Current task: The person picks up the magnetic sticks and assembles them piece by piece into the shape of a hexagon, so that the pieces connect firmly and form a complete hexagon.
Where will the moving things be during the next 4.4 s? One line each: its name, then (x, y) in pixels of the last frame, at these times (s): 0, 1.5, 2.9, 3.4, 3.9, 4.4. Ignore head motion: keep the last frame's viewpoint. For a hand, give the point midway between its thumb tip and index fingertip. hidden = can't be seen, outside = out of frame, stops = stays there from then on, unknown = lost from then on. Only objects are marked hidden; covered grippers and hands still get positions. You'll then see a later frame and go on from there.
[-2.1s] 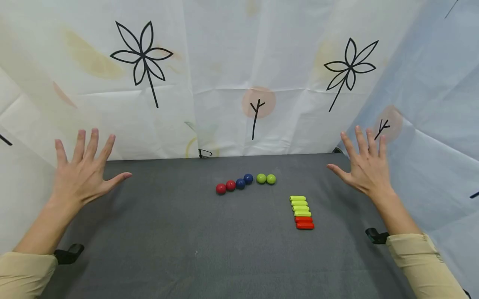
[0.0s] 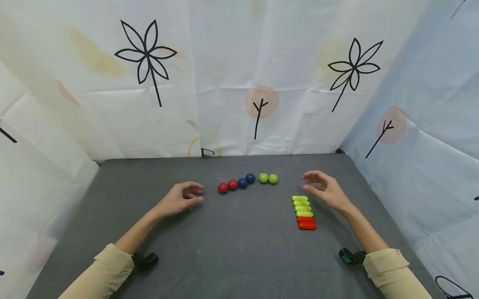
red magnetic ball: (223, 189) (222, 191) (211, 236) stops
yellow magnetic stick: (300, 199) (300, 199) (299, 198) (299, 193) (275, 198) (236, 220)
left hand: (200, 195) (220, 191) (211, 238) stops
right hand: (304, 183) (304, 187) (303, 196) (302, 190) (279, 195) (241, 216)

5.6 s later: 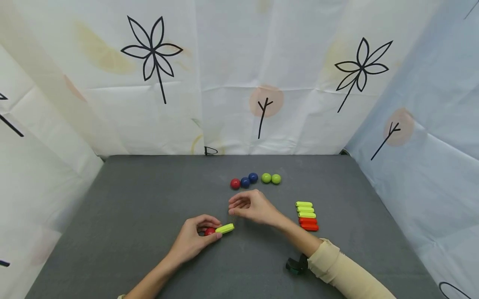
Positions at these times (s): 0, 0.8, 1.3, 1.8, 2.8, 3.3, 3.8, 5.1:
red magnetic ball: (236, 184) (235, 183) (234, 187) (238, 212) (235, 223) (233, 223) (234, 226) (234, 228)
left hand: (221, 231) (220, 230) (220, 230) (220, 231) (231, 226) (234, 226) (235, 228) (235, 230)
right hand: (229, 210) (232, 182) (232, 187) (236, 214) (235, 221) (238, 222) (273, 196) (302, 199)

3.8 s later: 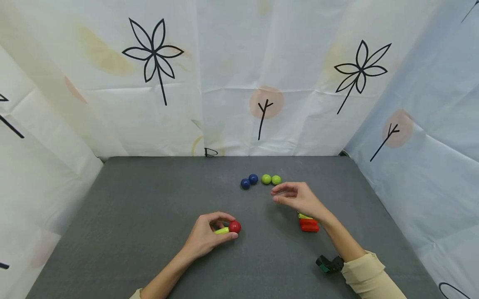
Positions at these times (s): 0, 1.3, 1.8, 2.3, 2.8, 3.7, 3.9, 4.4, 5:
red magnetic ball: (235, 227) (235, 229) (235, 229) (236, 228) (231, 228) (223, 230) stops
yellow magnetic stick: hidden (299, 199) (274, 207) (250, 224) (244, 226) (239, 227) stops
right hand: (273, 197) (302, 200) (278, 207) (254, 223) (247, 225) (241, 190) (241, 183) (242, 187) (244, 191)

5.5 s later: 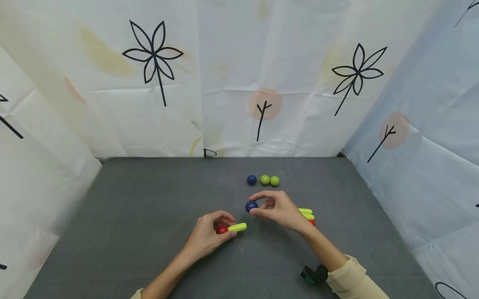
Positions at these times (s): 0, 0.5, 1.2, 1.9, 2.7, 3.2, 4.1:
red magnetic ball: (187, 241) (184, 242) (180, 243) stops
blue magnetic ball: (251, 207) (252, 223) (239, 225) stops
yellow magnetic stick: (237, 227) (237, 226) (226, 229) stops
yellow magnetic stick: (305, 211) (305, 211) (305, 211) (305, 211) (303, 211) (302, 206) (259, 217)
right hand: (249, 208) (250, 225) (241, 225) (251, 212) (304, 209) (303, 207) (262, 217)

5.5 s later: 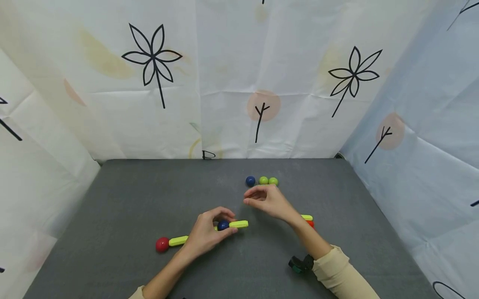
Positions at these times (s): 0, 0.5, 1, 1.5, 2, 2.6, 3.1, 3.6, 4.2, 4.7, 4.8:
blue magnetic ball: (251, 181) (250, 181) (249, 181) (248, 185) (252, 204) (253, 219) (250, 222) (247, 224) stops
yellow magnetic stick: (216, 228) (216, 229) (216, 228) (216, 229) (216, 229) (215, 228) (206, 231) (197, 235) stops
left hand: (235, 225) (235, 226) (235, 226) (235, 226) (235, 226) (234, 224) (241, 223) (248, 226) (248, 228) stops
right hand: (244, 201) (250, 177) (249, 180) (247, 185) (252, 204) (253, 220) (250, 221) (249, 221) (270, 211) (301, 210) (303, 213)

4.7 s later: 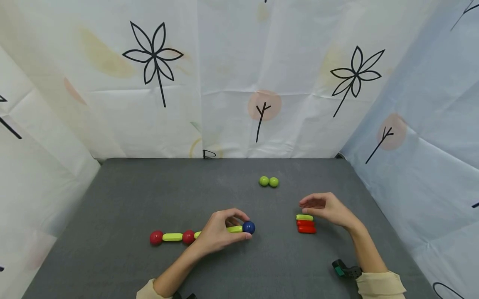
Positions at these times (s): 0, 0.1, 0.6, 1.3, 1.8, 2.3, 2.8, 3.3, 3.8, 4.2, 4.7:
red magnetic ball: (156, 238) (156, 238) (156, 238) (156, 238) (155, 238) (149, 233) stops
red magnetic ball: (189, 237) (189, 237) (188, 237) (188, 237) (187, 237) (181, 233) stops
blue magnetic ball: (249, 227) (248, 227) (248, 227) (249, 227) (247, 226) (239, 225) stops
green magnetic ball: (263, 180) (263, 180) (263, 180) (263, 180) (263, 180) (263, 180) (263, 180) (263, 180) (264, 180) (264, 177) (267, 195)
yellow magnetic stick: (172, 237) (172, 237) (172, 237) (172, 237) (171, 237) (165, 233) stops
yellow magnetic stick: (305, 218) (305, 218) (303, 216) (277, 217) (262, 225) (253, 225) stops
right hand: (302, 210) (304, 213) (305, 216) (280, 216) (263, 224) (255, 224) (262, 201) (265, 178) (262, 181) (263, 177) (266, 197)

